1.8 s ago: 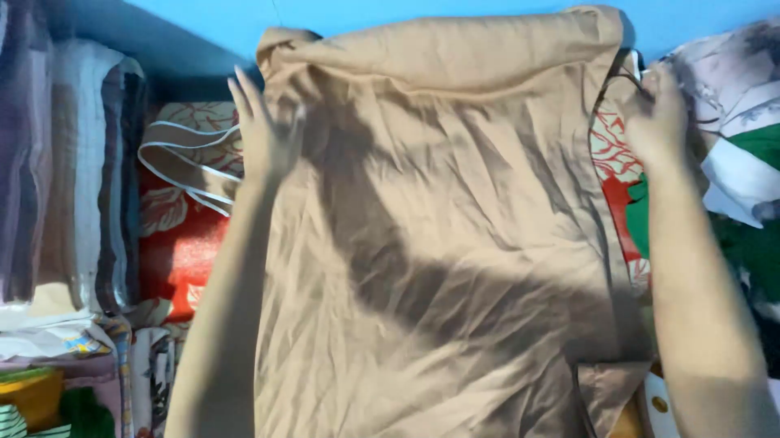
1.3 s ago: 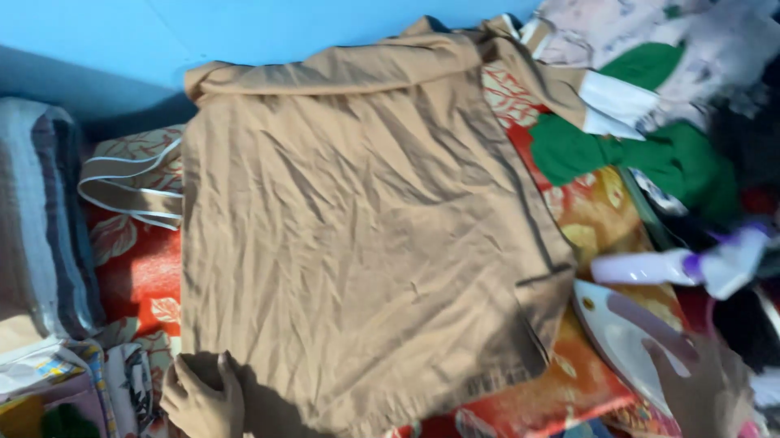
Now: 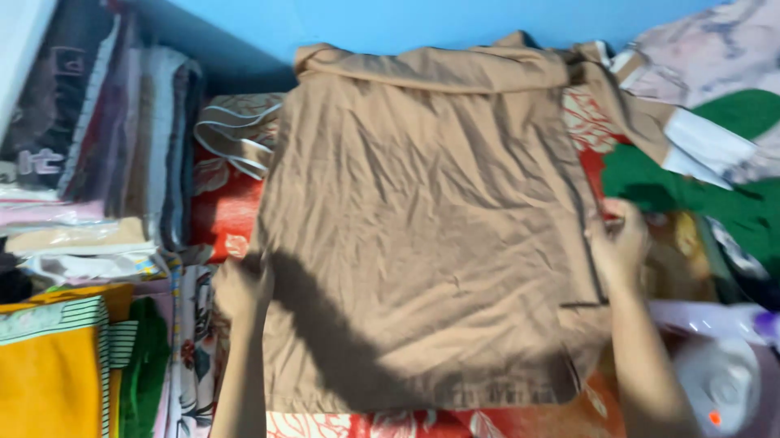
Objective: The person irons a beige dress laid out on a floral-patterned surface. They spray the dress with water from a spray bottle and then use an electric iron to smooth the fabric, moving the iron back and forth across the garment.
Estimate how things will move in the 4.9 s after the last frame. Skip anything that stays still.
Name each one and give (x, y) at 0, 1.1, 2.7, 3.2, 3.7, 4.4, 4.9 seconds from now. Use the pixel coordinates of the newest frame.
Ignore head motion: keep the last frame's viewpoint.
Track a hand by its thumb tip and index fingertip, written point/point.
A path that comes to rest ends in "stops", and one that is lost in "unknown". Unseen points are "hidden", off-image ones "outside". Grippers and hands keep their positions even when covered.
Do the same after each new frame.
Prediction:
beige dress: (420, 219) (425, 189) (420, 197) stops
purple and white spray bottle: (737, 321) hidden (766, 297) (766, 298) (686, 307) (392, 314) (521, 363)
left hand: (266, 257)/(240, 270) (291, 82)/(261, 61) (645, 397)/(657, 362) (319, 307)/(281, 292) (260, 229)/(232, 222) (239, 285)/(213, 270) (282, 318)/(231, 312)
right hand: (596, 219)/(606, 207) (567, 90)/(580, 71) (734, 284)/(748, 280) (765, 278)/(774, 290) (675, 269)/(679, 241) (396, 271)/(395, 252) (529, 317)/(536, 279)

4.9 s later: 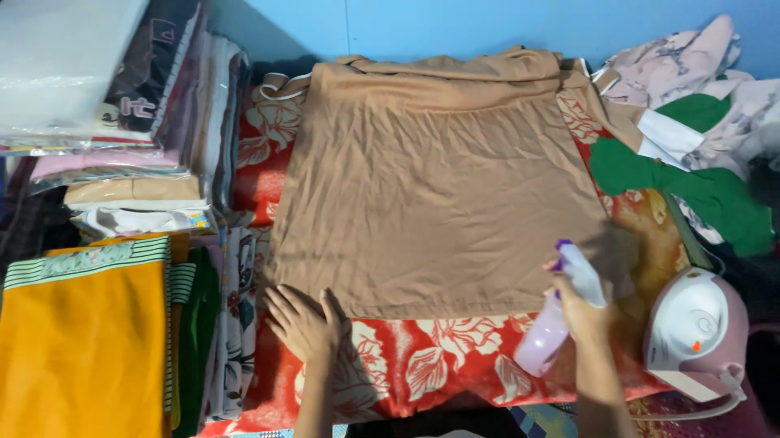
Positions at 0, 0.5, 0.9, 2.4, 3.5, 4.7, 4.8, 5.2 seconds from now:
purple and white spray bottle: (561, 310) (614, 376) (512, 368) (732, 241) (734, 226) stops
white and pink electric iron: (697, 331) (697, 331) (697, 331) (697, 331) (562, 279) (530, 281) (526, 300) (525, 304)
left hand: (326, 293)/(278, 287) (304, 307)/(275, 298) (281, 322)/(255, 314) (374, 295)/(344, 277) (406, 294)/(374, 263) stops
right hand: (557, 280)/(561, 248) (588, 378)/(576, 351) (490, 362)/(475, 343) (754, 221)/outside (561, 264)/(563, 244) (514, 261)/(538, 271) (511, 286)/(536, 292) (511, 290)/(536, 295)

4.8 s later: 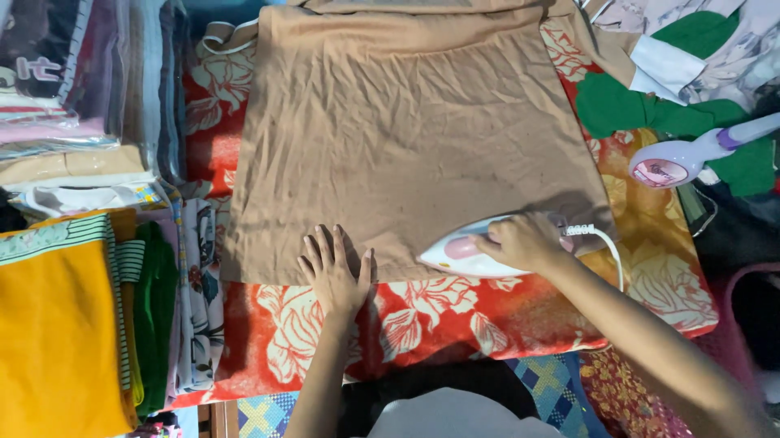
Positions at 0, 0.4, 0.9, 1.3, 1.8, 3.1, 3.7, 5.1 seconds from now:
white and pink electric iron: (494, 247) (493, 251) (501, 237) (501, 242) (512, 235) (580, 216) (560, 199) (561, 128)
left hand: (371, 254)/(336, 227) (371, 254)/(336, 227) (372, 254)/(337, 227) (372, 252)/(336, 227) (373, 253)/(339, 227) (478, 310)/(470, 255) (478, 305)/(470, 254) (483, 298)/(475, 252)
right hand: (479, 235)/(506, 239) (479, 238)/(506, 241) (485, 233)/(514, 235) (487, 238)/(513, 240) (502, 222)/(528, 228) (586, 180)/(605, 197) (566, 159)/(579, 158) (567, 94)/(573, 83)

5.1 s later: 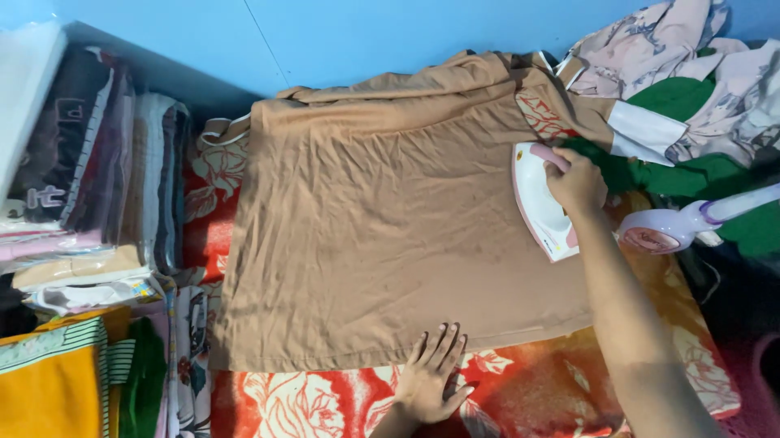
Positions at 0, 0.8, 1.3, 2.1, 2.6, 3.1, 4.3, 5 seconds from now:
white and pink electric iron: (548, 201) (577, 244) (572, 306) (538, 190) (542, 219) (565, 292) (516, 171) (525, 239)
left hand: (471, 389)/(462, 337) (471, 381)/(461, 328) (462, 346)/(445, 301) (472, 337)/(441, 289) stops
right hand: (553, 166)/(559, 154) (584, 213)/(592, 199) (578, 276)/(583, 254) (537, 160)/(543, 146) (540, 187)/(546, 171) (566, 265)/(575, 246) (517, 138)/(524, 124) (524, 207)/(533, 191)

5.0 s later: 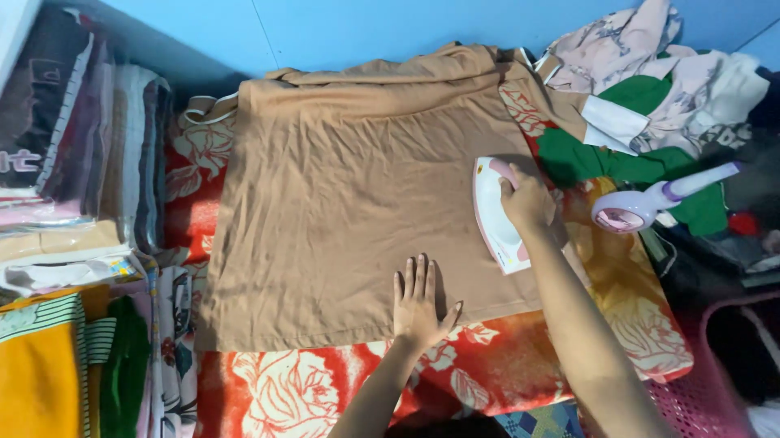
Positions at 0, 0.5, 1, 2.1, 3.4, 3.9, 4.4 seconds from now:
white and pink electric iron: (505, 214) (516, 255) (506, 192) (498, 219) (476, 147) (490, 233) (489, 277)
left hand: (458, 310)/(433, 264) (460, 309)/(433, 265) (459, 309)/(434, 264) (456, 304)/(431, 264) (456, 308)/(426, 260) (451, 306)/(421, 262) (344, 300)/(289, 274)
right hand: (504, 184)/(512, 169) (518, 225)/(525, 210) (509, 163)/(517, 147) (496, 190)/(504, 174) (472, 112)/(478, 97) (489, 207)/(484, 187) (470, 259)/(482, 261)

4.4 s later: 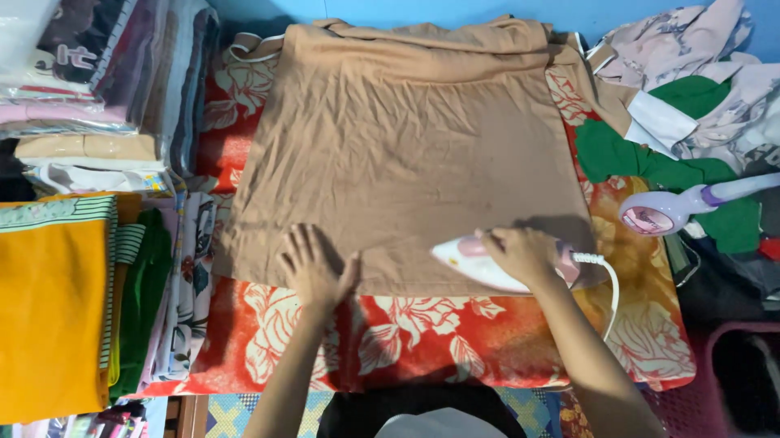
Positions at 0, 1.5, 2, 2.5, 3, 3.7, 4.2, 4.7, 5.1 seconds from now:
white and pink electric iron: (502, 262) (411, 256) (405, 259) (397, 267) (393, 270) (369, 264) (339, 255) (283, 249) (283, 255)
left hand: (359, 261)/(312, 227) (265, 254)/(222, 239) (265, 253)/(226, 241) (254, 255)/(220, 241) (254, 257)/(216, 246) (260, 293)/(247, 272) (271, 296)/(240, 277) (269, 296)/(234, 286) (275, 298)/(222, 291)
right hand: (487, 241)/(498, 247) (383, 231)/(413, 245) (382, 235)/(407, 245) (371, 253)/(396, 260) (370, 246)/(390, 249) (343, 246)/(367, 252) (307, 231)/(337, 243) (244, 229)/(277, 237) (243, 240)/(275, 244)

